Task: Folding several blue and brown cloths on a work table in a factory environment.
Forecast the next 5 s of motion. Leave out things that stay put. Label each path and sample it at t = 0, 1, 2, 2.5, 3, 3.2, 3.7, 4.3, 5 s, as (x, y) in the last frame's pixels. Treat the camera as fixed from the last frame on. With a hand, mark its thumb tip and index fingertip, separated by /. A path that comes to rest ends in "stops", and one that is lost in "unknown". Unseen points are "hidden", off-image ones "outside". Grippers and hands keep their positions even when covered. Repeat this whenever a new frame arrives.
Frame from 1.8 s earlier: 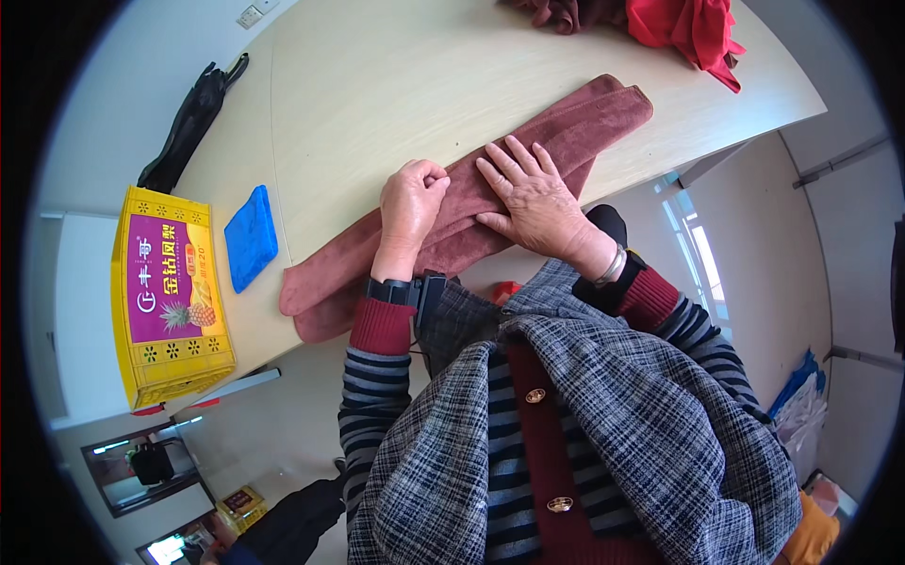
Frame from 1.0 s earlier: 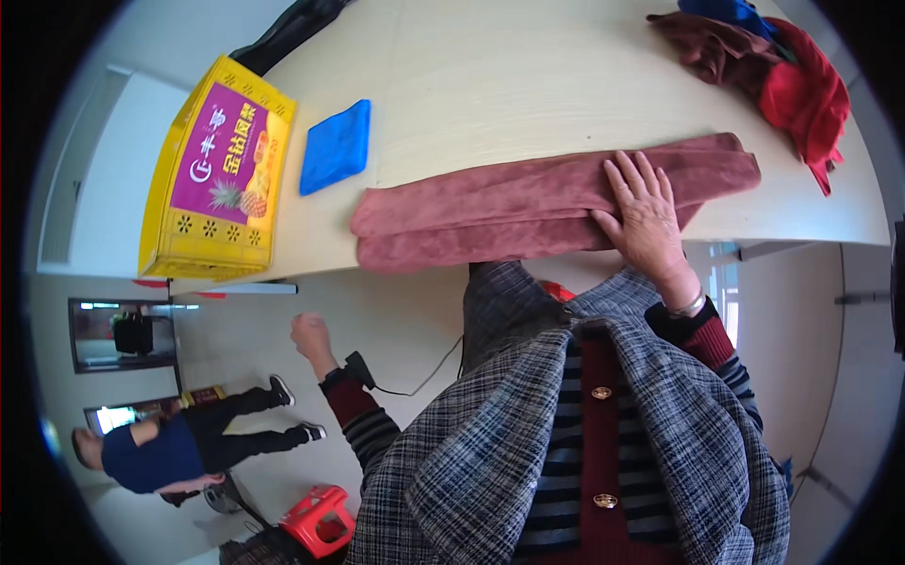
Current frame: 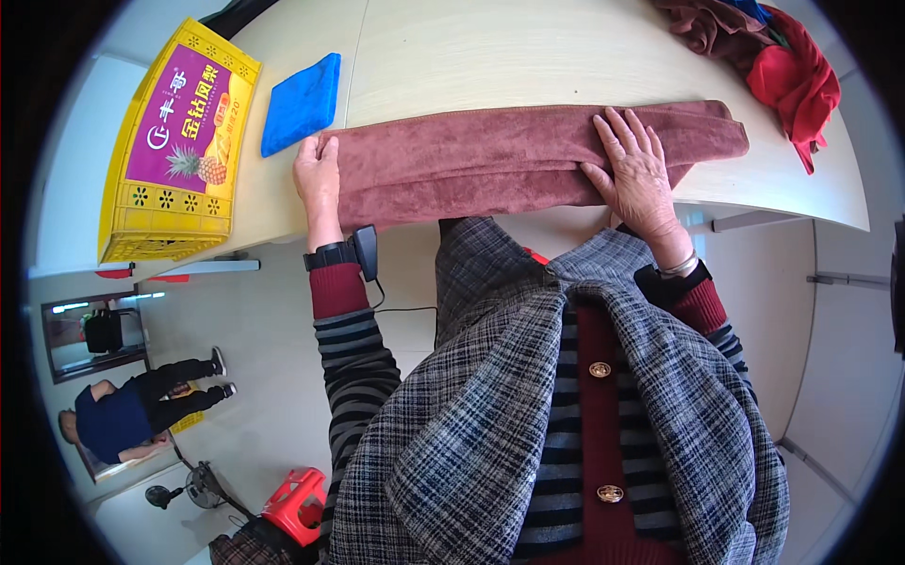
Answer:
reddish-brown cloth: (520, 158) (556, 160) (546, 129) (559, 141) (537, 112) (551, 120) (532, 128) (536, 139) outside
left hand: (333, 138)/(330, 142) (312, 140)/(316, 143) (470, 61)/(466, 66) (548, 114)/(545, 108) (564, 139)/(564, 130) (526, 73)/(519, 67) (488, 41)/(485, 36) (471, 32)/(470, 34) unknown
right hand: (588, 162)/(601, 114) (736, 141)/(737, 132) (584, 67)/(578, 68) (562, 112)/(563, 109) (566, 119)/(565, 118) (570, 126)/(573, 127) (570, 157)/(577, 156) (601, 152)/(607, 147) unknown

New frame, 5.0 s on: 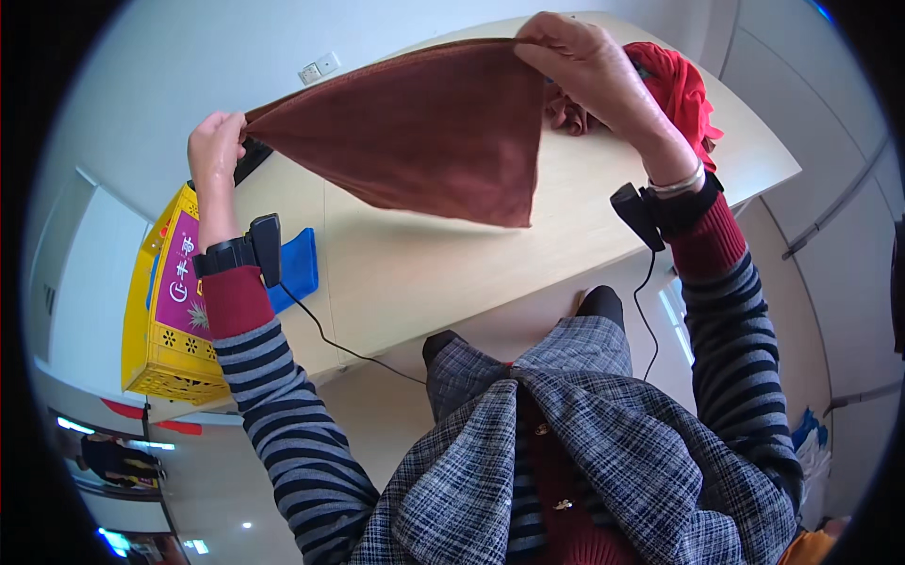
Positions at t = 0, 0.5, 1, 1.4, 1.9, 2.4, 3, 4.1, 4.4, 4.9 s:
reddish-brown cloth: (424, 134) (397, 180) (371, 234) (465, 236) (466, 232) (466, 238) (466, 239) (473, 231) (466, 249) (461, 240)
left hand: (239, 118)/(242, 129) (217, 131)/(221, 137) (279, 66)/(285, 68) (421, 178)/(422, 180) (402, 285)/(389, 288) (398, 299)/(386, 295) (398, 321)/(390, 311) (439, 288)/(424, 258) (432, 237)/(416, 209) (425, 220)/(407, 194)
right hand: (521, 49)/(522, 50) (470, 86)/(469, 96) (449, 244)/(449, 248) (555, 242)/(554, 245) (575, 235)/(571, 217) (578, 240)/(568, 233) (581, 245)/(572, 242) (525, 227)/(532, 194) (452, 211)/(459, 178) (479, 178)/(488, 148)

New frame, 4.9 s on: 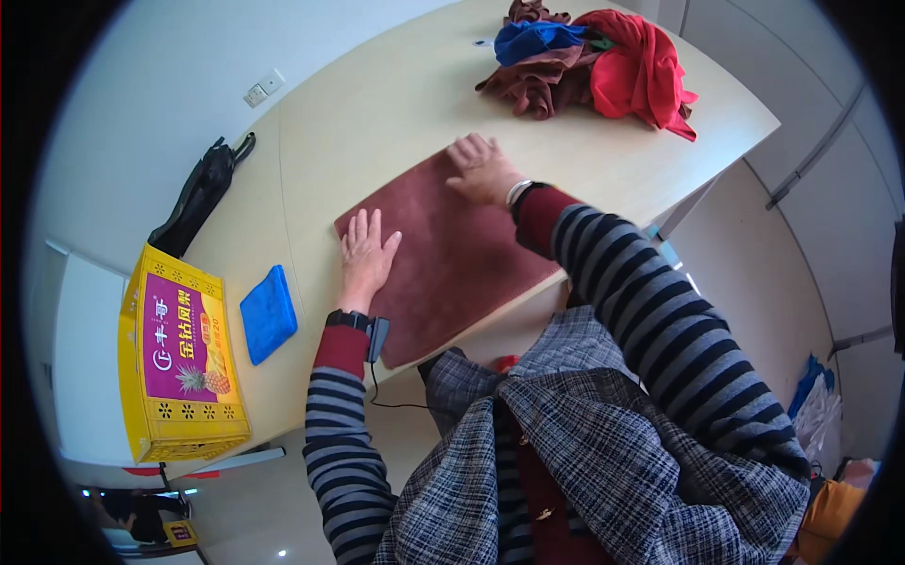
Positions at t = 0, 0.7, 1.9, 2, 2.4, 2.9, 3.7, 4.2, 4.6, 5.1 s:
left hand: (399, 237)/(376, 211) (380, 224)/(355, 213) (406, 372)/(407, 345) (402, 379)/(404, 354) (367, 335)/(362, 325) (360, 260)/(361, 263) (424, 252)/(423, 247) (407, 247)/(406, 250) (331, 407)/(339, 417) (345, 365)/(340, 366)
right hand: (450, 183)/(456, 148) (481, 166)/(491, 137) (556, 282)/(530, 252) (564, 279)/(540, 258) (555, 231)/(542, 227) (509, 178)/(516, 180) (524, 210)/(525, 183) (527, 211)/(522, 191) (531, 208)/(526, 187) (536, 204)/(534, 182)

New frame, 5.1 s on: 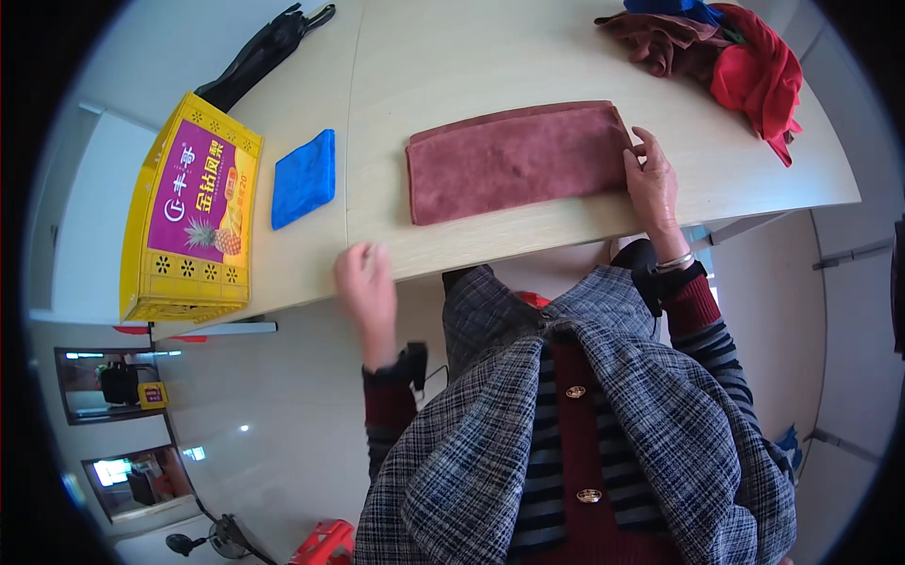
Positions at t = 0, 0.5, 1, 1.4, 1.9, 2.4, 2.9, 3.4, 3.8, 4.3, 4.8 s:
reddish-brown cloth: (516, 160) (517, 159) (519, 163) (525, 161) (537, 160) (532, 169) (525, 171) (525, 168) (531, 168) (536, 166) (526, 171)
left hand: (373, 251)/(366, 251) (423, 207)/(416, 201) (419, 220)/(401, 205) (422, 227)/(398, 205) (481, 188)/(471, 158) (478, 196)/(454, 163) (463, 191)/(442, 160) (491, 182)/(471, 148) (481, 186)/(458, 153) (480, 186)/(457, 154) unknown
right hand: (627, 151)/(632, 128) (625, 150)/(631, 133) (627, 150)/(632, 132) (627, 151)/(630, 134) (499, 170)/(497, 140) (553, 167)/(560, 132) (563, 151)/(568, 117) (540, 156)/(544, 123) (590, 149)/(604, 116) (649, 149)/(660, 125) (586, 125)/(585, 122)

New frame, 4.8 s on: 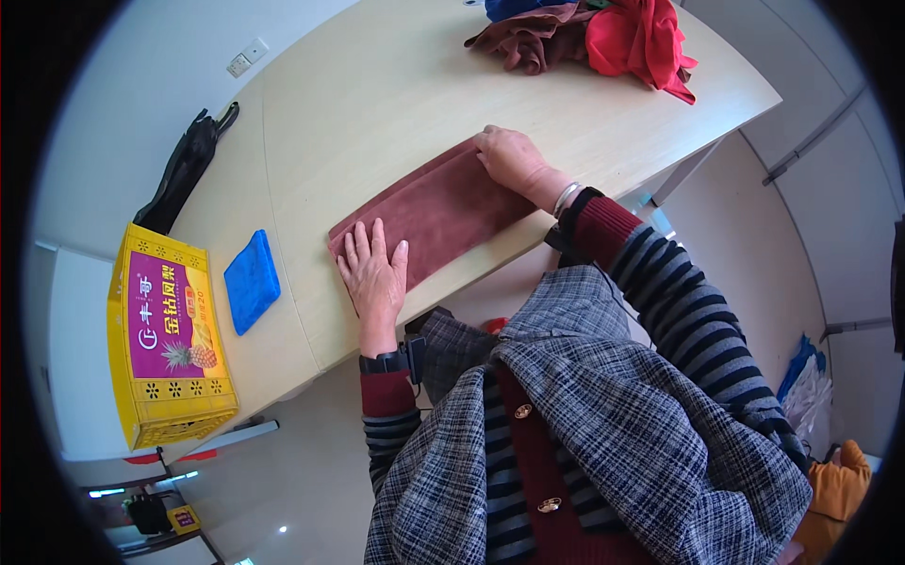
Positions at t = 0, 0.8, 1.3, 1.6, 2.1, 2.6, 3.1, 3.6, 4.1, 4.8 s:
reddish-brown cloth: (438, 215) (444, 212) (447, 211) (431, 217) (426, 223) (409, 233) (439, 206) (463, 201) (464, 199) (456, 193)
right hand: (483, 151)/(482, 148) (685, 192)/(684, 194) (491, 213)/(480, 174) (451, 232)/(444, 194) (433, 218)/(429, 183) (414, 229)/(407, 196) (458, 280)/(436, 251) (477, 302)/(453, 275) (475, 294)/(450, 263) (439, 223)/(430, 186)

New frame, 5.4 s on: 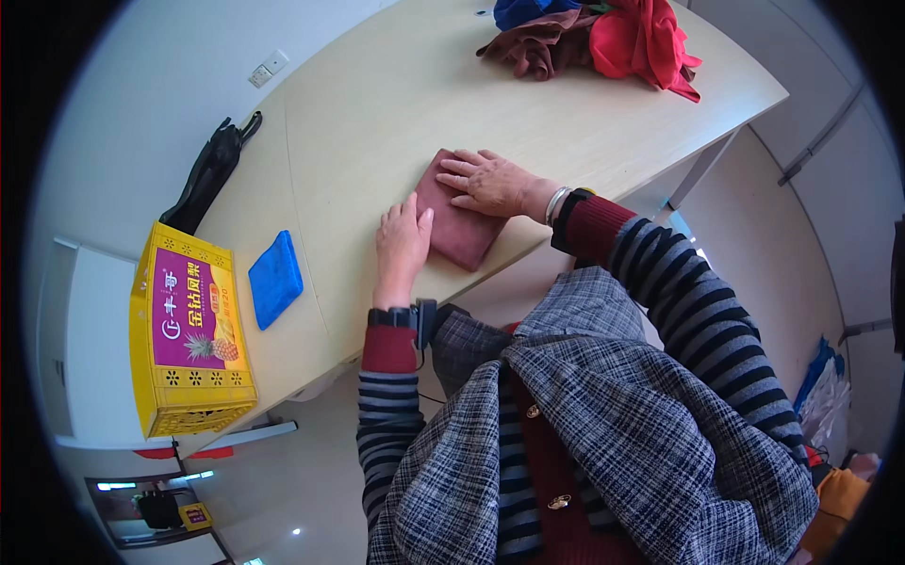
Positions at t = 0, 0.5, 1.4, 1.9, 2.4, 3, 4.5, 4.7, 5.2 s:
reddish-brown cloth: (460, 212) (465, 221) (468, 217) (469, 210) (469, 205) (470, 207) (235, 269) (268, 267) (257, 263)
left hand: (431, 212)/(411, 196) (455, 202)/(430, 184) (445, 209)/(412, 190) (468, 218)/(444, 191) (471, 213)/(442, 190) (472, 209)/(445, 188) (227, 296)/(231, 286) (254, 283)/(260, 280) (234, 281)/(242, 275)
right hand: (455, 202)/(443, 172) (455, 207)/(449, 174) (470, 191)/(465, 155) (470, 207)/(456, 179) (479, 199)/(462, 173) (485, 188)/(468, 162) (476, 237)/(466, 210) (480, 238)/(471, 210) unknown

